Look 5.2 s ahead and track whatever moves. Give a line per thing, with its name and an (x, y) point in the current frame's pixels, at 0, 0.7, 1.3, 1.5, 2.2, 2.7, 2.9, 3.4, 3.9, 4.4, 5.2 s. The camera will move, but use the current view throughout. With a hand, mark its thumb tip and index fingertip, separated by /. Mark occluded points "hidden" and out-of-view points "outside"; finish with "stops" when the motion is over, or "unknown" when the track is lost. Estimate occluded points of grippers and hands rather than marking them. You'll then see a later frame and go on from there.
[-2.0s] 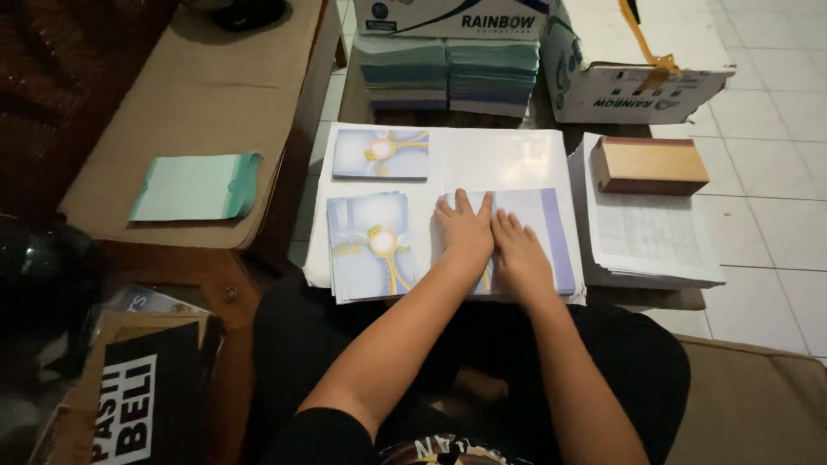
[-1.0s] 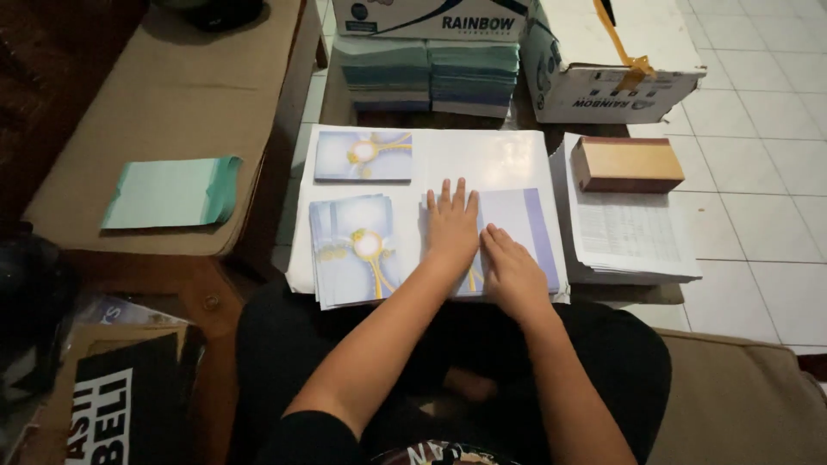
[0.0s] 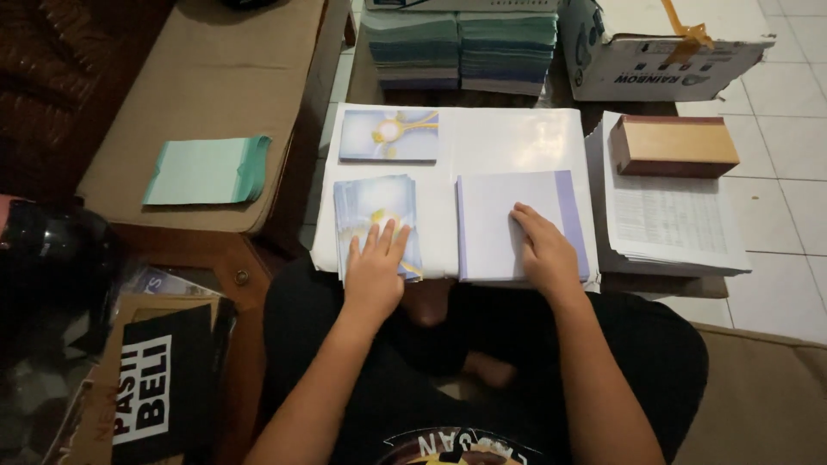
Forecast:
blue printed folding card: (519, 226) (519, 226) (519, 225) (518, 219) (480, 227) (480, 226) (478, 228) (476, 228) (472, 238) (382, 228) hidden
batch of folded blue cards: (377, 230) (377, 230) (377, 230) (377, 230) (377, 230) (377, 230) (377, 230) (377, 230) (377, 230) (374, 230) (315, 198)
left hand: (395, 272)/(408, 229) (516, 239)/(513, 204) (518, 236)/(511, 204) (520, 231)/(509, 203) (505, 218)/(514, 196) (510, 198)/(512, 173) (503, 201)/(508, 175) (509, 280)/(515, 229) (482, 277)/(494, 257) (317, 198)/(327, 204) (281, 196)/(259, 193)
right hand: (530, 239)/(512, 214) (531, 239)/(514, 214) (557, 230)/(578, 217) (560, 228)/(566, 207) (514, 256)/(506, 220) (519, 280)/(506, 244) (519, 245)/(506, 209) (527, 245)/(525, 216) (511, 237)/(510, 217) (410, 232)/(424, 193) (367, 234)/(382, 202)

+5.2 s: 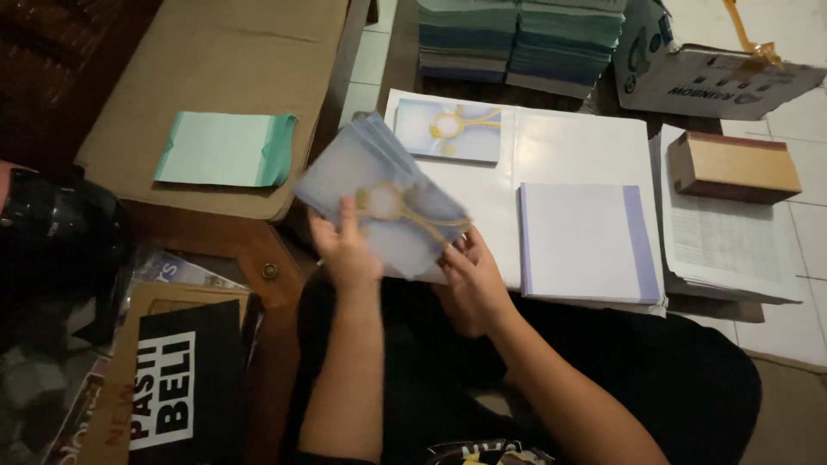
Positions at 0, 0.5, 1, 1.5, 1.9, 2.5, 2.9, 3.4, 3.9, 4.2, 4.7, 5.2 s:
batch of folded blue cards: (381, 198) (448, 223) (447, 230) (452, 231) (452, 231) (449, 235) (452, 233) (449, 228) (453, 117) (451, 127) (425, 131) (440, 195)
neat stack of folded blue cards: (448, 130) (448, 130) (448, 130) (448, 130) (448, 130) (448, 130) (448, 130) (448, 130) (448, 130) (448, 130) (425, 135) (439, 190)
left hand: (354, 195)/(322, 189) (424, 224)/(392, 174) (429, 226)/(426, 195) (430, 237)/(434, 210) (417, 241)/(394, 196) (413, 241)/(390, 191) (412, 241)/(411, 214) (400, 231)/(398, 213) (420, 103)/(396, 99) (416, 113)/(397, 114) (385, 129)/(367, 121) (406, 220)/(389, 174)
right hand: (438, 242)/(449, 207) (494, 239)/(510, 197) (496, 236)/(499, 204) (495, 252)/(490, 213) (498, 254)/(505, 212) (505, 262)/(500, 223) (502, 257)/(494, 228) (494, 242)/(495, 218) (480, 124)/(496, 112) (482, 125)/(514, 119) (466, 141)/(489, 127) (488, 216)/(485, 184)

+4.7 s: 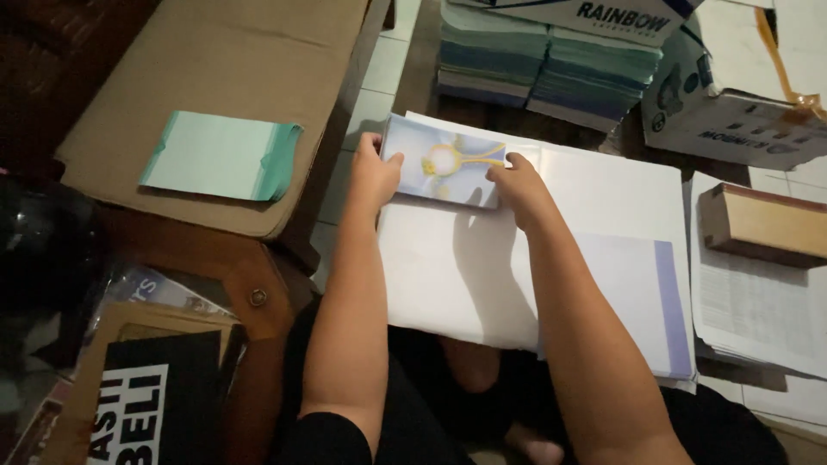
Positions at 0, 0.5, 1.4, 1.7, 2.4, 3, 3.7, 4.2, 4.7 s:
batch of folded blue cards: (443, 161) (456, 240) (457, 248) (456, 249) (461, 246) (457, 246) (475, 151) (473, 155) (470, 157)
neat stack of folded blue cards: (443, 167) (456, 239) (456, 247) (455, 250) (461, 244) (456, 243) (476, 157) (473, 159) (470, 161)
left hand: (399, 156)/(380, 144) (416, 266)/(402, 212) (430, 258)/(401, 211) (407, 266)/(405, 218) (431, 260)/(411, 226) (423, 256)/(403, 218) (451, 144)/(420, 135) (468, 158)/(465, 129) (470, 161)/(467, 133)
right hand: (488, 177)/(511, 161) (507, 265)/(507, 230) (514, 279)/(513, 220) (424, 258)/(437, 202) (512, 256)/(524, 222) (512, 264)/(507, 246) (513, 155)/(523, 156) (507, 158)/(523, 158) (487, 165)/(509, 142)

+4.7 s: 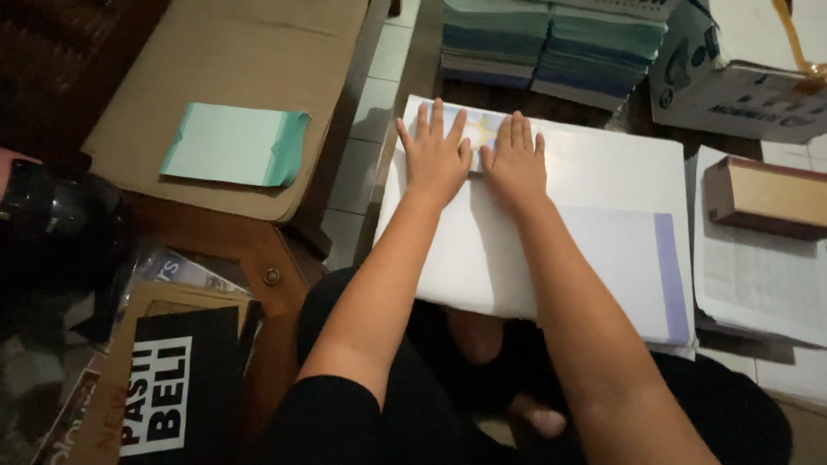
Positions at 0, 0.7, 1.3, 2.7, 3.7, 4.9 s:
blue printed folding card: (610, 273) (600, 276) (616, 271) (582, 256) (555, 268) (554, 266)
left hand: (468, 143)/(465, 115) (604, 292)/(613, 260) (623, 302)/(621, 259) (569, 269)/(562, 240) (588, 268)/(602, 229) (590, 254)/(602, 222)
right hand: (484, 146)/(507, 123) (685, 276)/(687, 267) (692, 295)/(711, 273) (665, 306)/(661, 270) (599, 312)/(591, 272) (597, 281)/(596, 241)

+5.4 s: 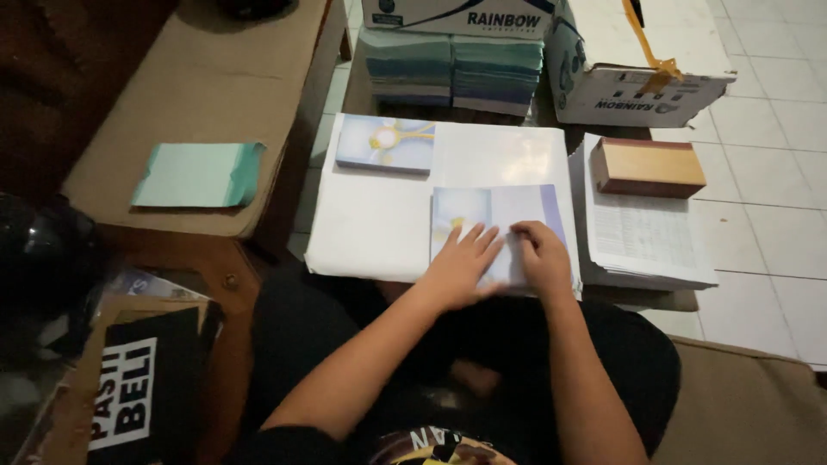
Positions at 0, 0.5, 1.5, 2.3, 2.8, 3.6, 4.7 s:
blue printed folding card: (461, 238) (394, 239) stops
blue printed folding card: (514, 238) (514, 238) (508, 234) (507, 233) (505, 231) (470, 237) (470, 238)
left hand: (498, 285)/(503, 242) (437, 293)/(429, 244) (508, 236)/(500, 205) (501, 236)/(499, 206) (498, 235)/(498, 206) (493, 229)/(488, 199) (487, 225)/(483, 197)
right hand: (524, 238)/(511, 228) (512, 239)/(512, 230) (542, 243)/(565, 229) (567, 251)/(565, 226) (571, 226)/(558, 216) (510, 262)/(493, 229) (506, 240)/(493, 210)

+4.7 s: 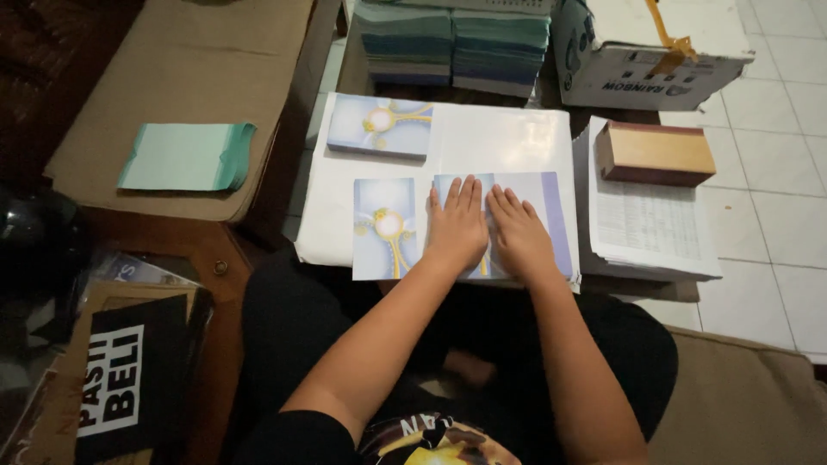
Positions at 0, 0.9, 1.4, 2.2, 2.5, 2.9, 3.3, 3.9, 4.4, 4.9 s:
blue printed folding card: (464, 226) (464, 226) (465, 226) (391, 227) stops
blue printed folding card: hidden hidden hidden (505, 222) (505, 222) (505, 222) (505, 218) (490, 215) (494, 214) (482, 211)
left hand: (481, 213)/(478, 183) (488, 206)/(494, 178) (491, 208)/(494, 179) (399, 274)/(416, 243) (460, 264)/(463, 229) (506, 243)/(503, 207) (504, 239)/(497, 204) (491, 219)/(501, 208) (492, 223)/(499, 216) (481, 201)/(463, 198)
right hand: (501, 229)/(488, 196) (508, 274)/(496, 231) (504, 243)/(497, 208) (517, 238)/(508, 204) (512, 233)/(506, 208) (531, 225)/(528, 204) (548, 229)/(567, 214) (495, 264)/(495, 219) (510, 244)/(525, 208) (493, 241)/(496, 211)

